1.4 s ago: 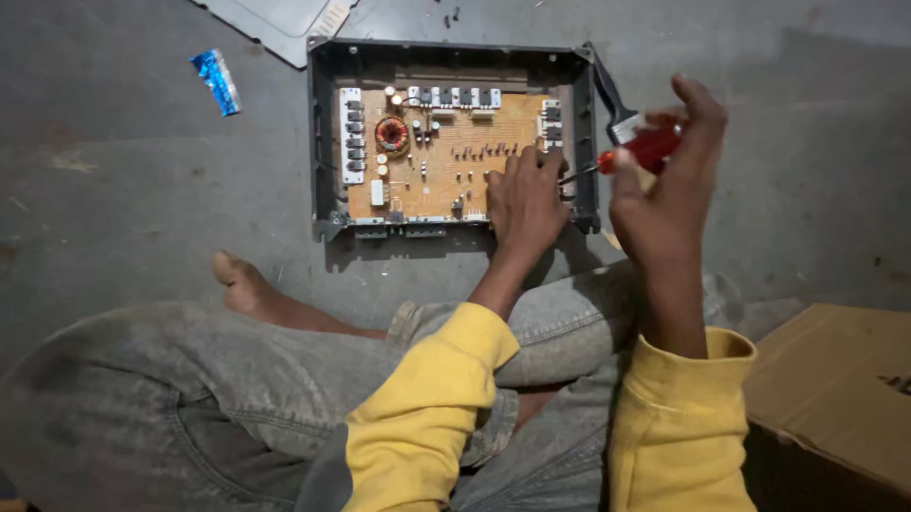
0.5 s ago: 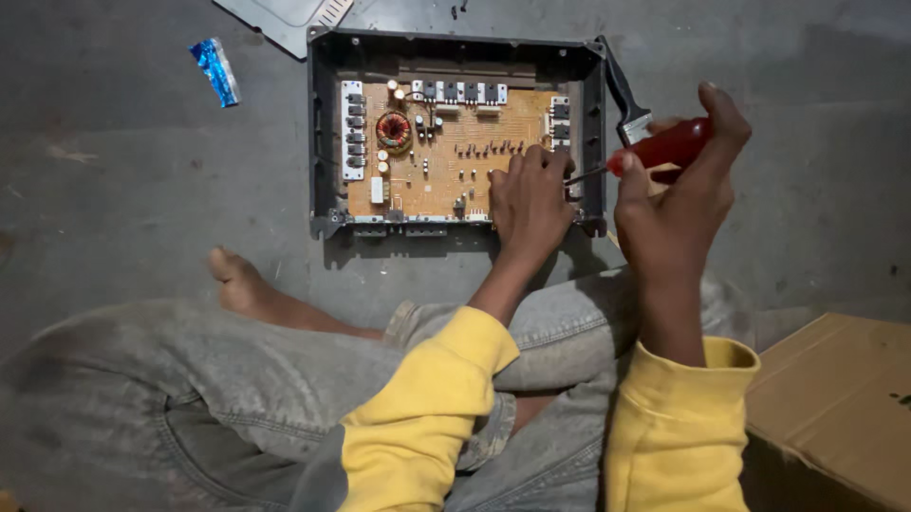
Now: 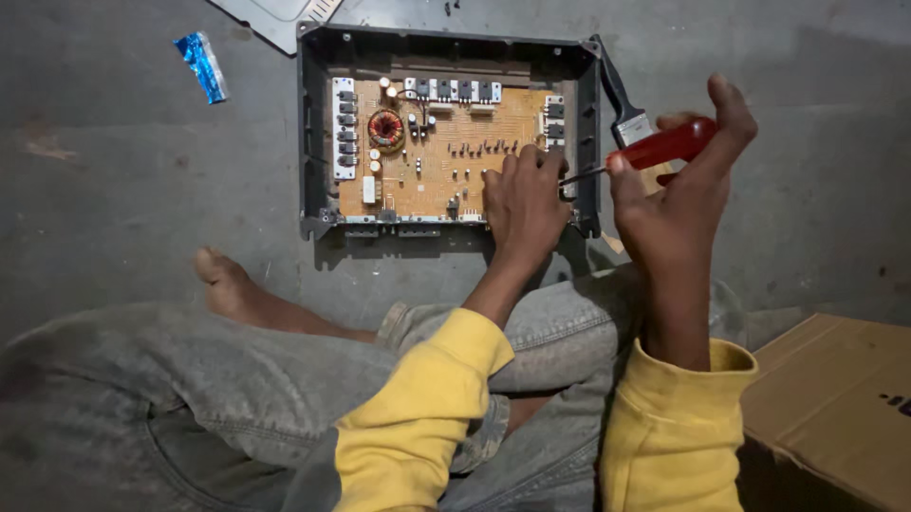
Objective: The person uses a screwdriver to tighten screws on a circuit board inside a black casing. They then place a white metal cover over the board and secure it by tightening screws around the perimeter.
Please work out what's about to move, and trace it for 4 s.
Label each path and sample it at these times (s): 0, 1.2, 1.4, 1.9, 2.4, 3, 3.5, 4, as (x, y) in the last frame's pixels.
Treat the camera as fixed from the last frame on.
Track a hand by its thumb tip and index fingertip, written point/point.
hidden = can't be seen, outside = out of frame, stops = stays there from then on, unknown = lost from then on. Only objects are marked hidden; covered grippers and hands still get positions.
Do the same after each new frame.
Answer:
red-handled screwdriver: (636, 156) (647, 146) (656, 145) (645, 133) (634, 129) (648, 146) (640, 142) (654, 148)
left hand: (559, 202)/(559, 166) (554, 189)/(567, 162) (560, 183)/(565, 156) (587, 188)/(595, 150) (580, 172)/(601, 139) (592, 174)/(607, 150) (596, 175)/(604, 149) (585, 175)/(606, 152)
right hand: (617, 160)/(716, 93) (630, 136)/(715, 66) (653, 139)/(728, 69) (631, 125)/(706, 53) (619, 124)/(692, 55) (639, 136)/(702, 92) (623, 133)/(684, 81) (641, 120)/(721, 114)

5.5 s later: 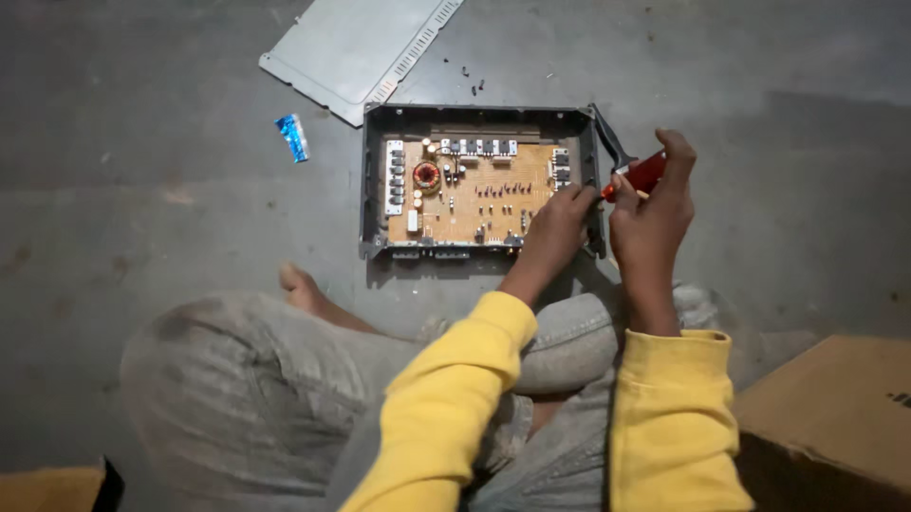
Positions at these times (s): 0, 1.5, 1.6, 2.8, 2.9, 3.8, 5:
red-handled screwdriver: (626, 182) (604, 132) (597, 130) (607, 146) (610, 145) (664, 146) (573, 99)
small dark screw: hidden hidden (472, 50) (497, 137) (501, 138) (559, 157) (527, 146)
left hand: (585, 219)/(596, 193) (456, 56)/(464, 42) (466, 57)/(470, 46) (489, 129)/(500, 142) (493, 133)/(503, 146) (545, 153)/(553, 165) (542, 178)/(540, 143)
right hand: (622, 177)/(662, 133) (628, 122)/(674, 125) (623, 124)/(667, 125) (636, 139)/(680, 132) (641, 137)/(685, 129) (693, 135)/(743, 121) (582, 90)/(614, 61)

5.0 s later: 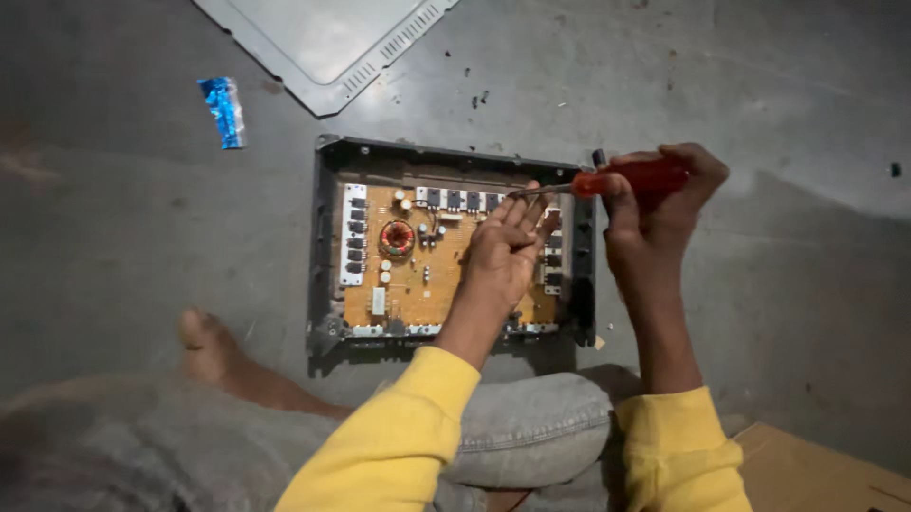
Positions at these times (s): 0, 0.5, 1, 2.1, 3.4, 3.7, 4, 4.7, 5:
red-handled screwdriver: (601, 183) (568, 180) (557, 157) (562, 152) (554, 161) (553, 160) (551, 153) (537, 157) (526, 163)
left hand: (527, 238)/(527, 189) (524, 242)/(529, 196) (504, 235)/(487, 184) (505, 201)/(502, 173) (492, 214)/(492, 181) (497, 205)/(494, 172) (515, 194)/(520, 163) (510, 191)/(520, 164) (512, 178)/(521, 165)
right hand: (612, 172)/(665, 157) (577, 188)/(611, 127) (558, 148)/(611, 82) (537, 153)/(585, 82) (541, 152)/(590, 86) (532, 148)/(594, 75) (537, 145)/(587, 71) (537, 113)/(530, 137) (538, 73)/(534, 128)

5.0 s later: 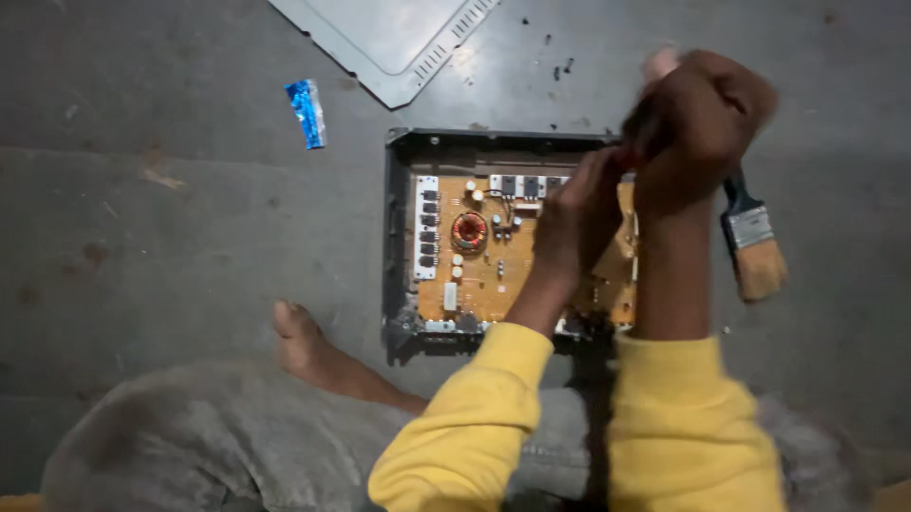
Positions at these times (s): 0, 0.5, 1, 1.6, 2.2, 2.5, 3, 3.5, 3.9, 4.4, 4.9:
red-handled screwdriver: (629, 156) (626, 143) (757, 266) (783, 218) (736, 257) (698, 235) (657, 220) (751, 216) (844, 175) (731, 128) (601, 183)
small dark screw: hidden hidden hidden (572, 79) hidden hidden hidden (602, 230) (652, 179) (553, 141) (533, 188)
left hand: (610, 169)/(622, 154) (598, 171)/(619, 154) (589, 147)/(624, 142) (568, 67)/(576, 62) (557, 206)/(565, 213) (542, 204)/(551, 225) (518, 180)/(540, 207) (596, 225)/(604, 231) (634, 181)/(640, 184) (532, 149)/(553, 149) (556, 203)/(548, 165)
right hand: (651, 49)/(641, 115) (685, 16)/(674, 85) outside/(849, 281) outside/(899, 236) outside/(867, 267) outside/(811, 239) (850, 186)/(762, 237) outside/(866, 214) outside outside/(832, 148) (710, 127)/(686, 182)

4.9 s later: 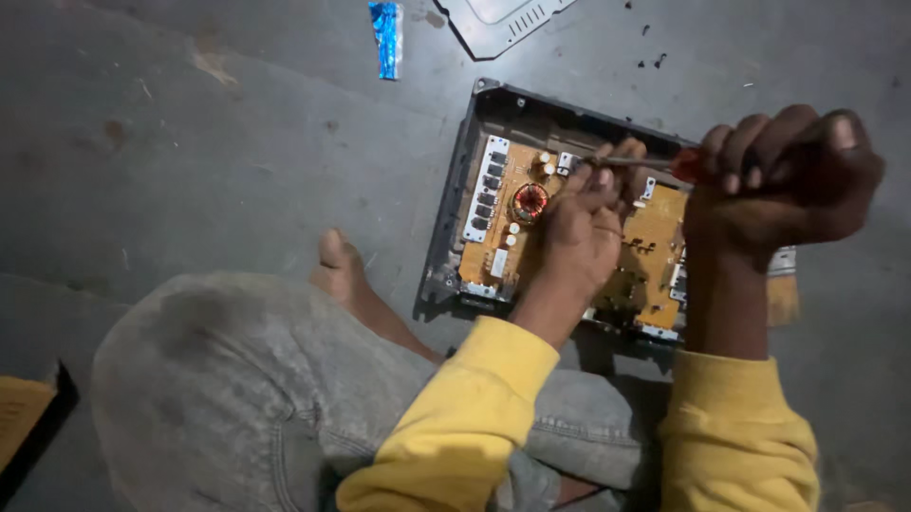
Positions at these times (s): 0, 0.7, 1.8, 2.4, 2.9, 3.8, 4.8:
red-handled screwdriver: (696, 165) (625, 95) (649, 82) (644, 74) (649, 74) (644, 55) (648, 69)
left hand: (613, 181)/(610, 142) (583, 162)/(603, 148) (583, 133)/(594, 104) (587, 138)/(596, 79) (590, 123)/(587, 85) (599, 111)/(571, 65) (612, 95)/(596, 70)
right hand: (846, 129)/(788, 183) (667, 72)/(695, 35) (610, 77)/(700, 4) (620, 73)/outside (622, 82)/outside (621, 65)/outside (627, 62)/outside

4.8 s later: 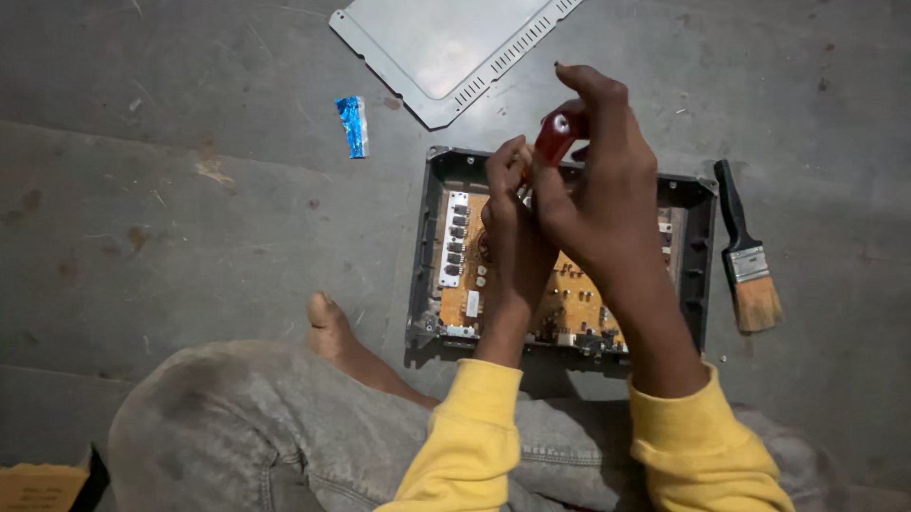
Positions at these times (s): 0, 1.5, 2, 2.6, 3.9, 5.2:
red-handled screwdriver: (548, 148) (601, 141) (546, 145) (764, 320) (757, 306) (695, 416)
left hand: (538, 162)/(527, 140) (564, 186)/(551, 163) (532, 179)/(532, 164) (563, 206)/(591, 165) (584, 175)/(589, 179) (562, 259)/(573, 264)
right hand: (534, 143)/(568, 73) (588, 81)/(579, 148) (497, 119)/(519, 157) (777, 255)/(756, 281) (856, 252)/(818, 289) (768, 410)/(760, 412)

